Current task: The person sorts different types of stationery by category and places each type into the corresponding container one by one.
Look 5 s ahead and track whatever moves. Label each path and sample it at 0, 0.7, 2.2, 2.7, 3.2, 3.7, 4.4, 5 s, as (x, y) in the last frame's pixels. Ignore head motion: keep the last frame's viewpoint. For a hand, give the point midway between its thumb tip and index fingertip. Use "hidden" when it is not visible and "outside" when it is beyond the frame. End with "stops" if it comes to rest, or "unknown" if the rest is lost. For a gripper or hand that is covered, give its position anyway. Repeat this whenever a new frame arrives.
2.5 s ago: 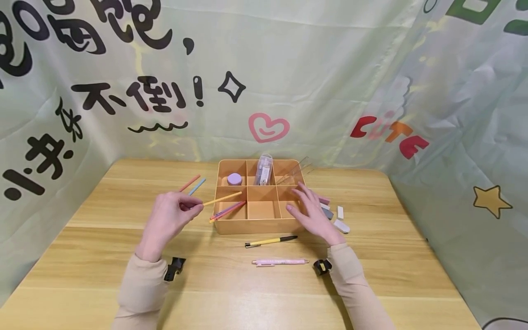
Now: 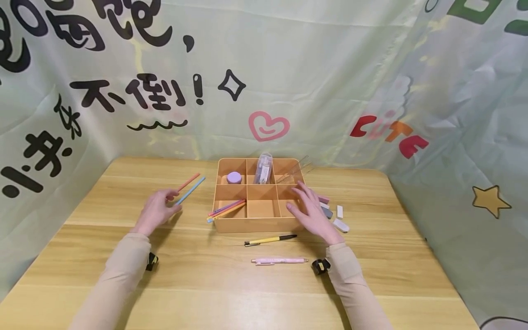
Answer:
blue pencil: (186, 197) (186, 196) (174, 183) (178, 178) (181, 175) (184, 173) (199, 181) (211, 196)
left hand: (183, 201) (177, 207) (171, 208) (173, 199) (176, 193) (174, 187) (185, 192) (203, 200)

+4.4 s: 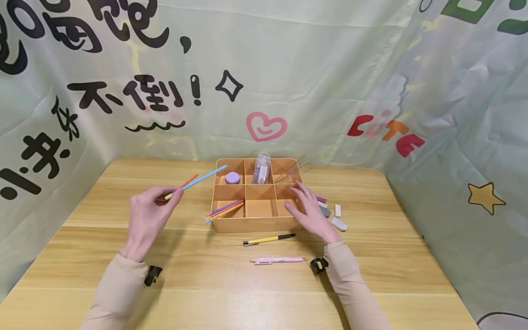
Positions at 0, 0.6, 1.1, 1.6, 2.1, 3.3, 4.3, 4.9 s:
blue pencil: (196, 182) (208, 196) (218, 202) (222, 207) (224, 209) (228, 211) stops
left hand: (183, 192) (201, 200) (215, 207) (221, 212) (223, 217) (226, 219) (214, 203) (182, 191)

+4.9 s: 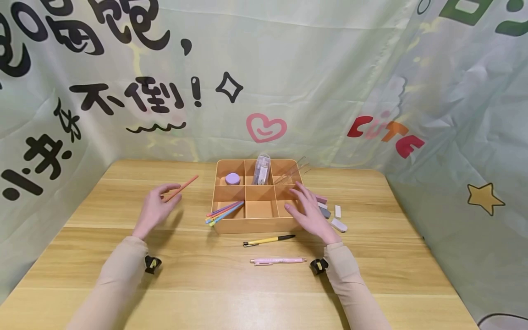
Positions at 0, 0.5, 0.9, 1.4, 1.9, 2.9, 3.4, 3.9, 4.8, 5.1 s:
red-orange pencil: (176, 192) (176, 192) (177, 192) (177, 192) (175, 192) (173, 186) (175, 186) (174, 182) (196, 186) (205, 188)
left hand: (183, 192) (170, 193) (171, 195) (173, 196) (173, 196) (170, 192) (170, 190) (170, 184) (189, 185) (196, 188)

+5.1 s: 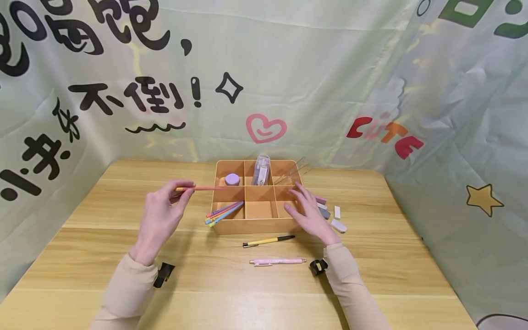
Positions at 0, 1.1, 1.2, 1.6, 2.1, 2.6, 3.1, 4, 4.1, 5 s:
red-orange pencil: (205, 189) (216, 202) (217, 203) (225, 209) (224, 212) (224, 212) (224, 212) hidden hidden hidden
left hand: (196, 189) (216, 206) (217, 206) (225, 206) (215, 191) (219, 191) (234, 210) (234, 216) (234, 219) (237, 211)

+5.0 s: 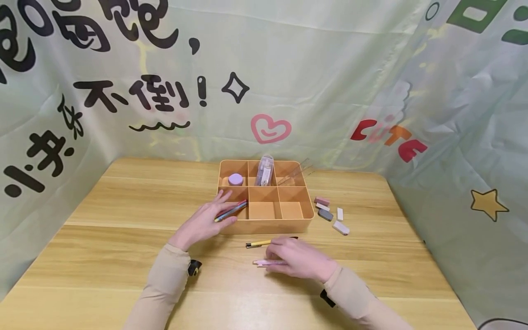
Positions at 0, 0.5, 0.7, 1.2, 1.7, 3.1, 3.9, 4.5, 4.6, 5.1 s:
pink pen: (277, 262) (270, 262) (270, 262) (267, 263) (265, 260) (284, 227) (283, 210) (268, 217) (266, 217) (263, 215)
right hand: (273, 269) (271, 269) (271, 269) (271, 268) (270, 265) (285, 230) (282, 211) (268, 219) stops

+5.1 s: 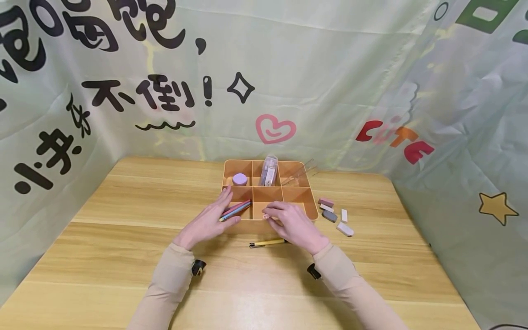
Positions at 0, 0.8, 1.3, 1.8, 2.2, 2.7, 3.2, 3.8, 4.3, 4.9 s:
right hand: (268, 218) (269, 220) (274, 216) (279, 238) (277, 243) (278, 243) (279, 244) (280, 247) stops

